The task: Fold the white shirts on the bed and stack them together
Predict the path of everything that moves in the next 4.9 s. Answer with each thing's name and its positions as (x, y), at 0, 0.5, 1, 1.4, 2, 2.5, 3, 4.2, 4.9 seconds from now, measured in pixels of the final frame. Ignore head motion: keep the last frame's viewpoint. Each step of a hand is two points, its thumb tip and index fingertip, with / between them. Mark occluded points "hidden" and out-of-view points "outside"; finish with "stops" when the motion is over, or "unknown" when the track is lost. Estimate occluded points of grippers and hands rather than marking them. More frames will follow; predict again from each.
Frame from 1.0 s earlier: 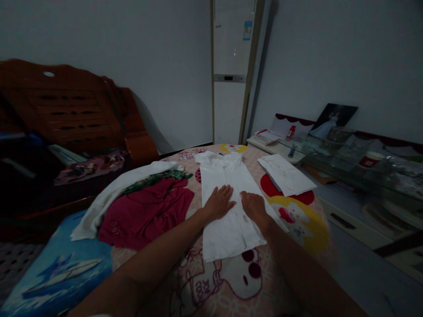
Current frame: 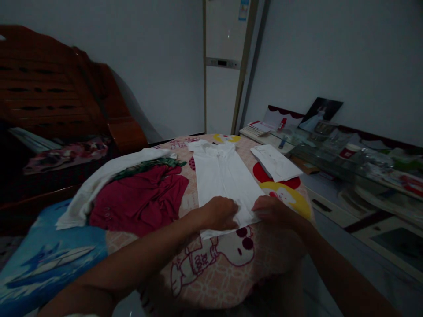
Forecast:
white collared shirt: (223, 180) (224, 180) (223, 171) (221, 166) (224, 181) (231, 199) (228, 204) (228, 200) (229, 199)
left hand: (236, 224)/(232, 215) (229, 227)/(231, 226) (207, 165)/(217, 163) (211, 197)/(218, 187) (210, 213)/(220, 219) (214, 162)/(217, 161) (209, 161)/(213, 153) (197, 151)/(198, 151) (229, 158)/(231, 159)
right hand: (260, 215)/(253, 212) (258, 215)/(251, 214) (242, 165)/(236, 164) (243, 188)/(235, 183) (254, 202)/(249, 207) (244, 165)/(243, 170) (232, 165)/(229, 163) (245, 169)/(245, 165) (224, 165)/(223, 159)

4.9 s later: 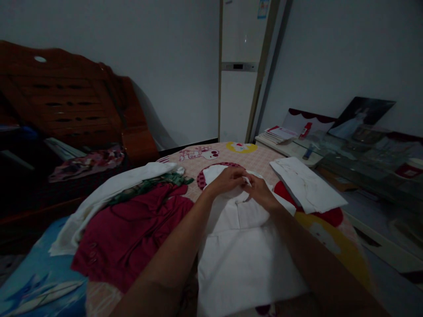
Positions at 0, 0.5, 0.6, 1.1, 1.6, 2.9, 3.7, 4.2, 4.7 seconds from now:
left hand: (245, 179)/(248, 179) (201, 172)/(202, 171) (202, 173)/(203, 171) (209, 172)/(206, 165) (207, 173)/(212, 165) (206, 174)/(210, 172) (206, 174)/(210, 166) (211, 176)/(218, 166) (205, 175)/(206, 166)
right hand: (239, 186)/(238, 177) (246, 189)/(241, 187) (246, 190)/(241, 187) (246, 190)/(241, 188) (244, 184)/(242, 178) (253, 186)/(253, 189) (249, 185)/(247, 182) (250, 184)/(249, 183) (250, 175)/(251, 174)

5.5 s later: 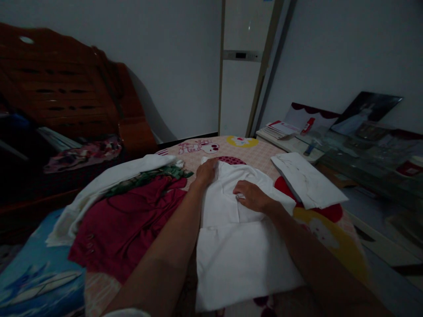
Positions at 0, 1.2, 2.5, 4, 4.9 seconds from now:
left hand: (212, 168)/(218, 160) (233, 177)/(241, 171) (216, 169)/(223, 160) (221, 163)/(214, 170) (213, 178)/(214, 172)
right hand: (239, 197)/(234, 197) (270, 176)/(268, 176) (250, 179)/(247, 176) unknown

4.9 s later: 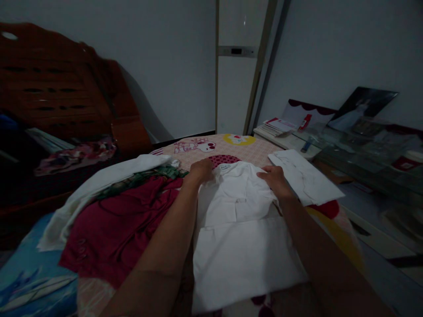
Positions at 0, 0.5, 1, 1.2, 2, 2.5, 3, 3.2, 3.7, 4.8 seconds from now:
left hand: (210, 178)/(210, 171) (199, 158)/(197, 158) (202, 156)/(204, 155) (201, 154)/(201, 153) (204, 155)/(199, 154) (193, 163)/(197, 156) (200, 164)/(201, 152) (208, 167)/(207, 161) (208, 166)/(208, 156) (220, 172)/(221, 163)
right hand: (259, 173)/(258, 173) (269, 158)/(265, 155) (252, 158)/(252, 155) (254, 158)/(253, 155) (255, 159)/(255, 152) (248, 175)/(244, 173) (250, 171)/(246, 163) (249, 172)/(244, 165) (252, 171)/(251, 169) (234, 206)/(233, 203)

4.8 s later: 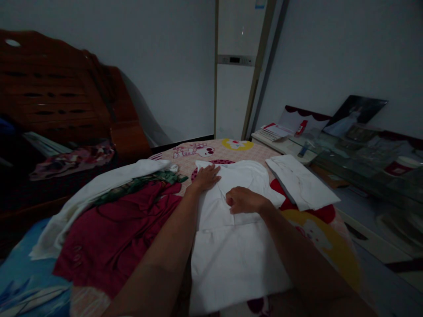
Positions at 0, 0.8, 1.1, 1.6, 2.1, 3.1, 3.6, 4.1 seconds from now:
left hand: (219, 177)/(219, 168) (218, 177)/(219, 168) (218, 177)/(219, 168) (242, 173)/(242, 174) (226, 183)/(227, 170) (218, 175)/(221, 175) (219, 172)/(221, 172) (217, 172)/(220, 169)
right hand: (232, 211)/(232, 209) (265, 189)/(269, 184) (275, 182)/(272, 184) (246, 169)/(242, 161) (253, 179)/(251, 178) (251, 161)/(247, 160) unknown

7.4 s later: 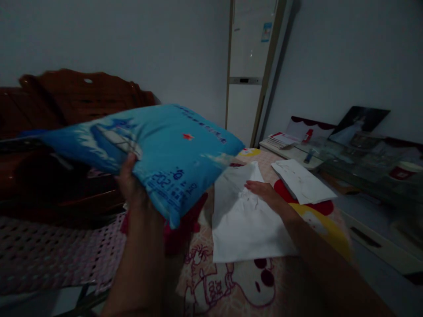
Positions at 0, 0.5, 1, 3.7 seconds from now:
blue pillow with boat print: hidden (234, 184) (253, 172) (422, 268)
right hand: (253, 186)/(247, 183) (254, 189)/(255, 186) (273, 190)/(278, 180) (335, 191)/(333, 189)

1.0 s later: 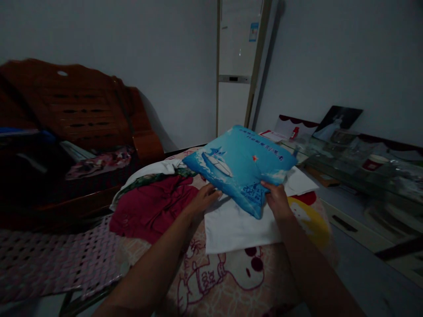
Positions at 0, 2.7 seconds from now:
blue pillow with boat print: (242, 167) (382, 241)
left hand: (221, 192)/(224, 186) (223, 203)/(225, 198)
right hand: (260, 183)/(265, 174) (315, 182)/(313, 180)

